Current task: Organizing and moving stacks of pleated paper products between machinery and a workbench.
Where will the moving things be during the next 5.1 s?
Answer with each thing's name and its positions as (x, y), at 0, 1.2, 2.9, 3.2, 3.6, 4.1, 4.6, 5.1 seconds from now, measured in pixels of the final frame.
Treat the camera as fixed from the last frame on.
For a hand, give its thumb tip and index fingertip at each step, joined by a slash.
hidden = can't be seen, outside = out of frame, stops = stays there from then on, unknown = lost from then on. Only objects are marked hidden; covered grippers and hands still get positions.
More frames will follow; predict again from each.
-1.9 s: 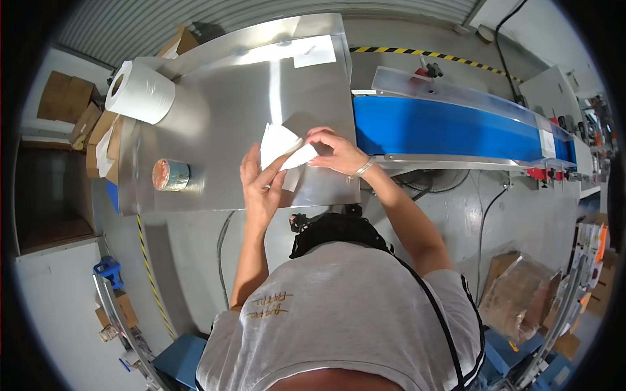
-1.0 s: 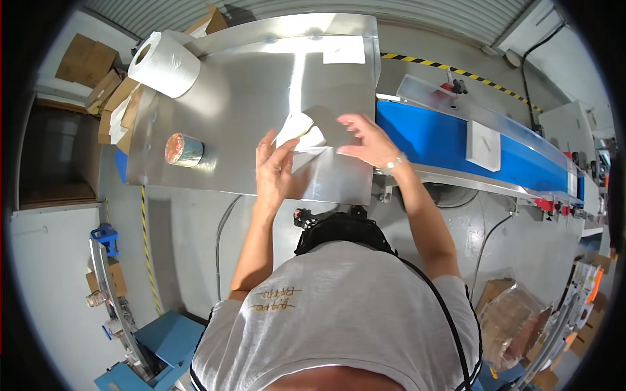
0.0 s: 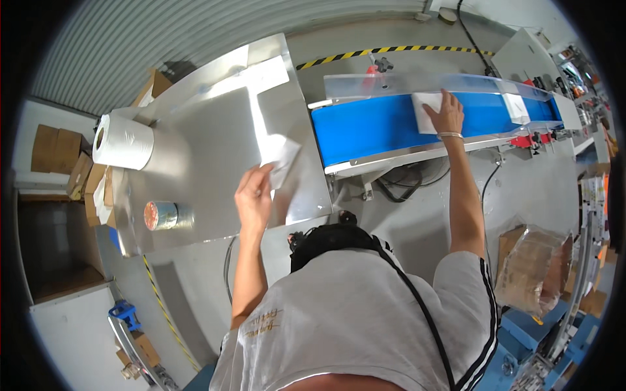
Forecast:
small white napkin stack: (428, 111) (532, 110) hidden hidden hidden hidden hidden hidden
small white napkin stack: (281, 158) (477, 106) (555, 137) (555, 137) hidden hidden hidden hidden
left hand: (266, 177)/(270, 167) (303, 158)/(303, 152) (332, 175)/(335, 167) (341, 175)/(344, 155) (392, 304)/(403, 285) (395, 353)/(401, 343) (393, 356)/(397, 344) (396, 373)/(415, 371)
right hand: (424, 105)/(442, 89) (473, 112)/(484, 112) (326, 261)/(328, 261) (311, 279)/(314, 276) (305, 304)/(308, 302) (280, 336)/(280, 334) (270, 319)/(272, 319) outside

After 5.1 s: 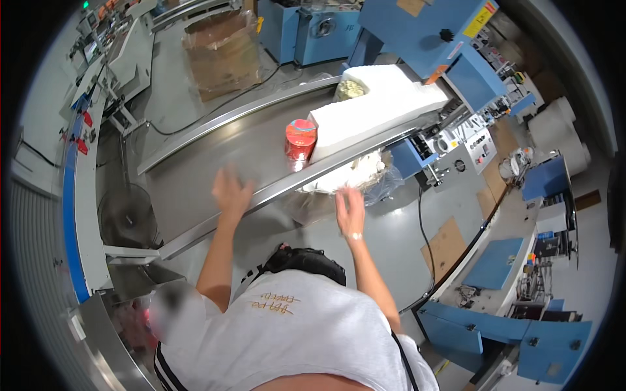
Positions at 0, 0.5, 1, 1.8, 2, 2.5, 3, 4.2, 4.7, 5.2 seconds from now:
long row of folded white napkins: (364, 119) (359, 113) (364, 116) (375, 114) (375, 113) (375, 112) (372, 113) (317, 137) (278, 147) (282, 134)
red can: (300, 143) (290, 129) (263, 119) (263, 119) (263, 119) (263, 119) (263, 119) (263, 119) (263, 119) (249, 115)
left hand: (250, 183)/(232, 163) (297, 144)/(294, 123) (326, 158)/(311, 142) (313, 159)/(286, 140) (314, 159)/(287, 140) (313, 159)/(287, 141) (314, 158)/(288, 140) (257, 165)/(241, 165) (225, 181)/(207, 181) (230, 177)/(212, 173)
right hand: (336, 199)/(339, 195) (322, 151)/(321, 138) (358, 146)/(359, 135) (417, 117)/(419, 107) (416, 116)/(418, 107) (415, 117)/(417, 108) (414, 111)/(414, 110) (356, 131)/(357, 124) (330, 130)/(331, 116) (252, 129)/(255, 112)

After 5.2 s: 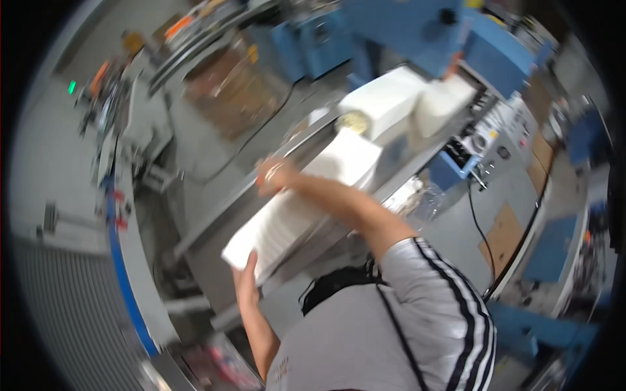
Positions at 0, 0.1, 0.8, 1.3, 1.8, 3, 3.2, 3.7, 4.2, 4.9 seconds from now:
long row of folded white napkins: (298, 203) (306, 204) (301, 206) (299, 211) (282, 224) (181, 279) (159, 319) (180, 389) (179, 390) (173, 389)
red can: (264, 179) (273, 184) (410, 134) (421, 139) stops
left hand: (258, 250)/(243, 242) (258, 250)/(240, 242) (246, 258)/(235, 252) (249, 251)/(235, 248) (217, 255)/(223, 247) (171, 319)/(162, 308) (159, 354)/(156, 348) outside (174, 387)/(194, 378) (154, 351)/(160, 346)
right hand: (271, 191)/(272, 169) (270, 187)/(269, 163) (402, 136)/(408, 125) (347, 149)/(350, 152) (344, 151)/(341, 167) (196, 224)/(194, 199) (157, 277)/(153, 262) (153, 367)/(160, 360) outside outside

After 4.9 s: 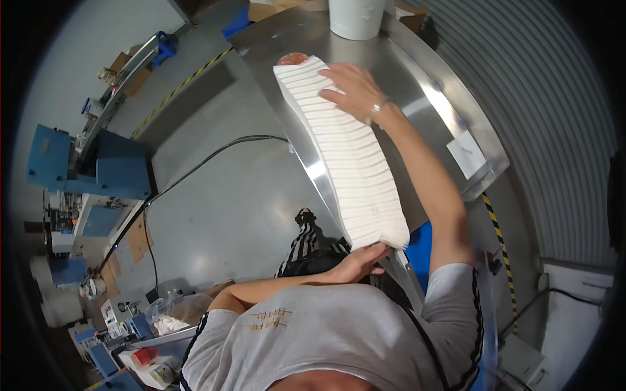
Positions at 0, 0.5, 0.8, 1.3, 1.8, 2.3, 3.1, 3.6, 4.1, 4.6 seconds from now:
long row of folded white napkins: (350, 156) (348, 148) (356, 157) (360, 157) (360, 154) (356, 149) (352, 147) (351, 143) stops
small white napkin stack: hidden hidden hidden hidden (441, 297) (492, 389) (492, 389) (492, 389) (492, 389) hidden
small white napkin stack: hidden hidden hidden hidden hidden (396, 219) (461, 303) stops
small white napkin stack: hidden hidden hidden hidden hidden hidden hidden (435, 268) (432, 262) (484, 381)
left hand: (380, 244)/(389, 238) (393, 230)/(402, 232) (390, 250)/(402, 227) (381, 230)/(394, 223) (381, 229)/(392, 214) (376, 220)/(392, 218) (372, 210)/(388, 204) (372, 211)/(387, 208) (377, 202)/(390, 192) (373, 197)/(389, 197)
right hand: (325, 93)/(324, 71) (405, 232)/(419, 207) (402, 231)/(417, 210) (404, 234)/(428, 213) (408, 243)/(415, 237) (439, 261)/(457, 254) (426, 249)/(447, 239) (398, 229)/(414, 214) (438, 253)/(442, 256) (400, 225)/(417, 210)

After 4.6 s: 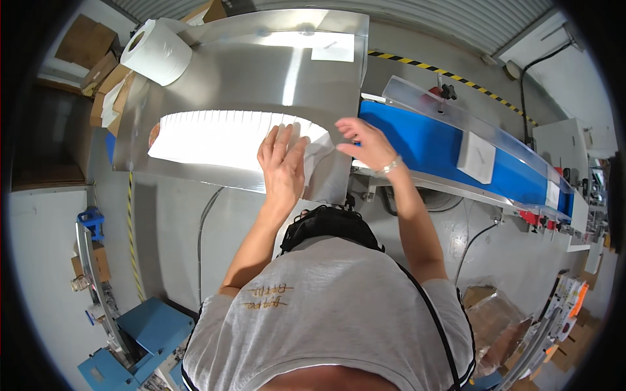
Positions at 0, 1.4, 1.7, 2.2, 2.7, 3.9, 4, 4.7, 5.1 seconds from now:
long row of folded white napkins: (235, 140) (229, 139) (227, 136) (225, 141) (220, 137) (216, 135) (216, 134) (210, 137) (210, 135)
small white napkin stack: (319, 149) (496, 174) (496, 174) (496, 174) (496, 174) hidden hidden hidden hidden
small white napkin stack: hidden (370, 134) (437, 143) (555, 201) (555, 201) (555, 201) (555, 201) hidden hidden
small white napkin stack: hidden hidden hidden (345, 144) (523, 183) stops
small white napkin stack: hidden hidden hidden hidden (303, 143) (491, 166) stops
small white napkin stack: hidden hidden hidden hidden hidden (380, 131) (391, 133) (520, 197) (520, 197)
small white napkin stack: hidden hidden hidden hidden hidden hidden hidden (294, 141) (511, 185)
left hand: (296, 154)/(304, 140) (284, 146)/(281, 130) (286, 150)/(290, 136) (281, 149)/(279, 131) (281, 151)/(287, 137) (261, 146)/(261, 128) (261, 146)/(263, 128) (256, 142)/(249, 121) (254, 142)/(256, 127)
right hand: (341, 149)/(339, 125) (384, 126)/(387, 126) (425, 131)/(442, 119) (361, 125)/(366, 126) (335, 147)/(330, 119) (392, 123)/(401, 122) (406, 125)/(418, 122) (343, 125)/(348, 121) (386, 122)/(400, 107)

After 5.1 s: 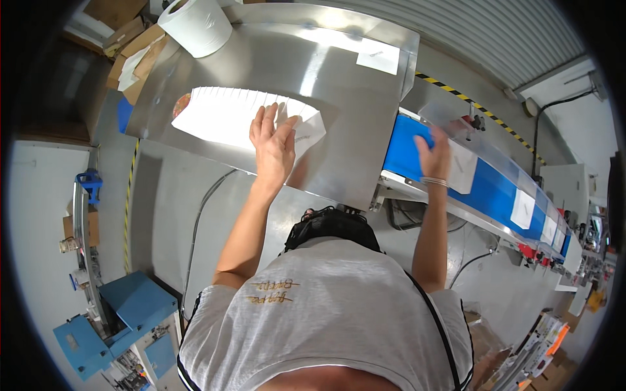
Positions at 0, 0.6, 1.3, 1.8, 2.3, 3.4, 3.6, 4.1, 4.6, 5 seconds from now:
long row of folded white napkins: (245, 118) (240, 117) (233, 119) (236, 119) (231, 116) (222, 114) (230, 112) (221, 114) (224, 115) (218, 114)
small white napkin stack: hidden (310, 132) (555, 239) (555, 239) (555, 239) (555, 239) (555, 239) hidden hidden hidden
small white napkin stack: hidden hidden (293, 127) (384, 137) (557, 239) stops
small white napkin stack: hidden hidden hidden hidden (299, 131) (533, 219) stops
small white napkin stack: hidden hidden hidden hidden hidden (276, 126) (390, 133) (475, 177) stops
small white napkin stack: hidden hidden hidden hidden hidden hidden hidden (284, 121) (422, 152) (436, 159)
left hand: (288, 134)/(295, 119) (298, 132)/(293, 115) (283, 132)/(292, 122) (276, 129)/(275, 111) (280, 134)/(291, 122) (265, 124)/(261, 104) (254, 125)/(257, 110) (264, 128)/(270, 114) (249, 121)/(251, 106) (252, 125)/(260, 114)
right hand: (415, 138)/(431, 127) (323, 141)/(321, 121) (364, 135)/(370, 112) (400, 127)/(404, 133) (316, 134)/(312, 109) (316, 124)/(323, 111) (407, 129)/(413, 133) (295, 130)/(294, 104) (435, 148)/(453, 147) (298, 128)/(295, 104)

